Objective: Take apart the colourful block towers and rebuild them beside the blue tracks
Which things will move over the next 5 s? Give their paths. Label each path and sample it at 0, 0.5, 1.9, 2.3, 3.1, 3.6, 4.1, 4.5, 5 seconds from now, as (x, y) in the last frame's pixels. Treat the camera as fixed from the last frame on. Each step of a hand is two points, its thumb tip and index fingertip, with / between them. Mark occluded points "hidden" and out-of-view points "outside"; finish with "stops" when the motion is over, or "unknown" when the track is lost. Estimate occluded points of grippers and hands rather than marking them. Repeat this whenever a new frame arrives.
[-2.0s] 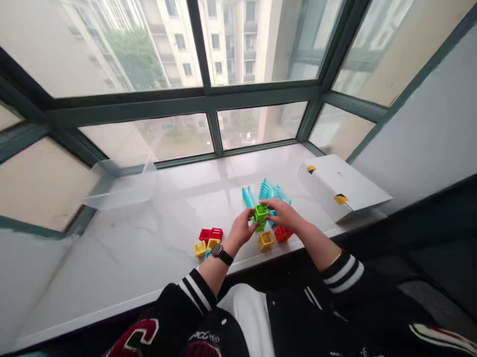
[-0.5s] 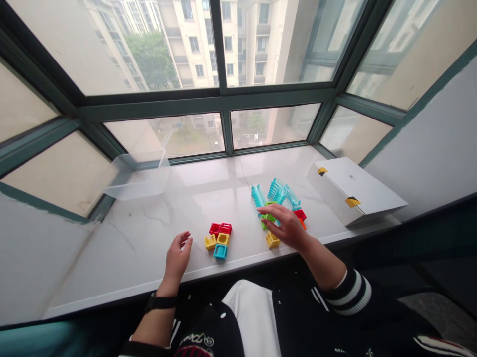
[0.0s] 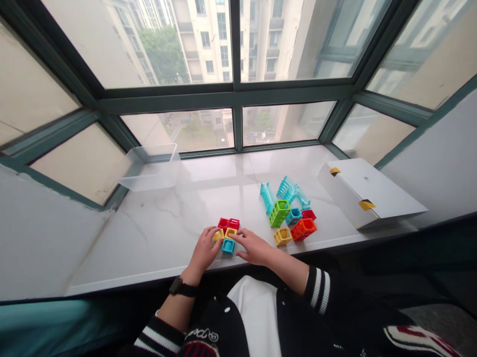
yellow cube block: (218, 236) (217, 239) (248, 235) (253, 231) (290, 225) (293, 228) (286, 231) stops
left hand: (220, 238)/(221, 229) (214, 244)/(218, 233) (243, 232)/(243, 236) (253, 241)/(248, 226) (270, 243)/(267, 223) (284, 249)/(280, 230) (284, 244)/(279, 234) stops
right hand: (237, 255)/(229, 236) (229, 256)/(223, 234) (252, 240)/(242, 223) (257, 239)/(252, 223) (295, 232)/(290, 217) (298, 234)/(289, 222) (293, 236)/(285, 226) stops

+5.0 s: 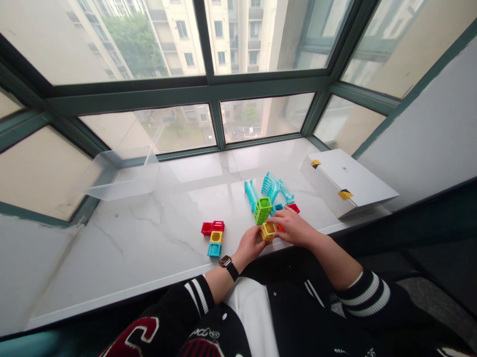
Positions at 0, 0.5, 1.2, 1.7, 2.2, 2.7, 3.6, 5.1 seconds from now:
blue cube block: (214, 251) (214, 251) (214, 251) (212, 252) (212, 254) (209, 251) (194, 240) (213, 245)
yellow cube block: (216, 237) (216, 237) (216, 237) (216, 237) (221, 244) (222, 242) (218, 249) (218, 249)
red cube block: (206, 229) (206, 229) (206, 229) (206, 229) (222, 227) (226, 226) (222, 233) hidden
left hand: (270, 242)/(265, 233) (269, 244)/(265, 231) (201, 238)/(201, 235) (219, 248)/(210, 235) (220, 254)/(223, 242) (217, 251)/(215, 242) (196, 241)/(195, 226) (209, 235)/(212, 232)
right hand: (274, 233)/(266, 224) (274, 234)/(267, 224) (275, 234)/(265, 221) (258, 226)/(250, 224) (226, 250)/(216, 236) (228, 255)/(220, 234) (214, 246)/(213, 220) (225, 246)/(219, 226)

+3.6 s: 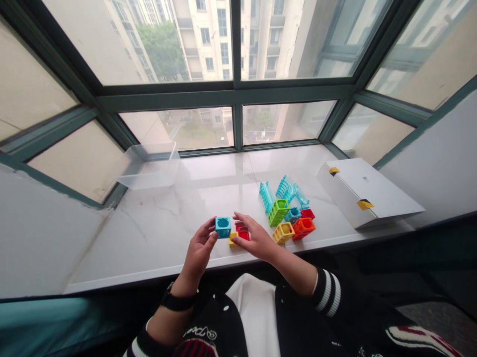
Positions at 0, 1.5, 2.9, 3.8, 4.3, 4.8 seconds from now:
blue cube block: (223, 227) (239, 232) (313, 206) (298, 207) stops
left hand: (217, 232)/(215, 219) (229, 228)/(231, 226) (249, 227)/(248, 221) stops
right hand: (232, 239)/(232, 215) (244, 239)/(240, 220) (311, 212)/(311, 199) (300, 214)/(290, 203) stops

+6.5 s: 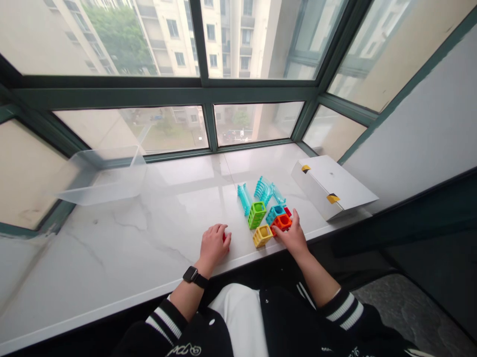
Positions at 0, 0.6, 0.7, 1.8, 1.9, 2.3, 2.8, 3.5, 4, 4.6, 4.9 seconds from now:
blue cube block: (277, 211) (284, 207) (299, 200) (240, 211) (240, 211) (225, 211) (205, 212) (210, 214) (211, 216) (238, 221) (264, 230)
blue block tower: (272, 217) (277, 217) (287, 212) (243, 235) (243, 235) (232, 236) (219, 237) (222, 237) (222, 239) (240, 247) (256, 248)
orange block tower: (282, 224) (290, 222) (302, 217) (259, 222) (259, 222) (262, 224) (294, 218) (277, 220) (272, 212) stops
left hand: (228, 233)/(228, 227) (225, 229)/(225, 221) (227, 226)/(227, 216) (248, 220)/(236, 204) (247, 220)/(235, 204) unknown
right hand: (274, 225)/(294, 209) (286, 222)/(295, 217) (299, 217)/(309, 208) (257, 221)/(257, 212) (258, 220)/(257, 212) (270, 213)/(259, 208) (299, 212)/(297, 210) (271, 224)/(282, 218) (265, 215)/(276, 208) (276, 234)/(277, 219) (257, 249)/(260, 231)

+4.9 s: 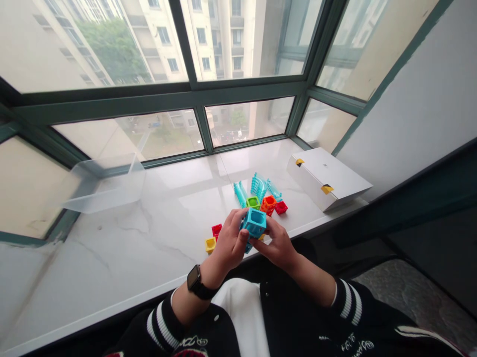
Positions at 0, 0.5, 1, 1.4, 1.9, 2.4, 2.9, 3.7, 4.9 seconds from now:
blue cube block: (255, 222) (293, 214) (278, 218) stops
blue block tower: (247, 239) (282, 221) (272, 223) stops
left hand: (250, 232)/(251, 212) (199, 234)/(198, 228) (199, 238)/(199, 232) (198, 239)/(198, 234) (199, 241)/(199, 236) (198, 242)/(199, 238) (198, 243)/(199, 239) (198, 244)/(201, 241) (215, 251)/(221, 235)
right hand: (250, 240)/(252, 224) (284, 223)/(294, 221) (270, 227)/(280, 220) (283, 223)/(287, 212) (271, 200)/(267, 196) (271, 201)/(267, 198) (270, 197)/(266, 194) (253, 207)/(247, 200) (226, 247)/(221, 239)

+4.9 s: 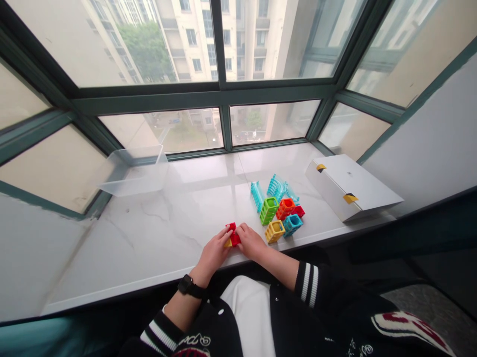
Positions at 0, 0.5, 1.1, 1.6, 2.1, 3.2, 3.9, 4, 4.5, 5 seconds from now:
red cube block: (236, 239) (239, 240) (238, 233) (243, 240) (236, 232) hidden (299, 209) stops
left hand: (228, 246)/(235, 231) (228, 245)/(234, 231) (217, 229)/(226, 222) (244, 250)/(240, 229) (232, 236)/(231, 224) (239, 229)/(236, 220) stops
right hand: (239, 243)/(235, 235) (242, 244)/(241, 237) (240, 238)/(240, 225) (247, 238)/(240, 234) (235, 243)/(233, 225) unknown

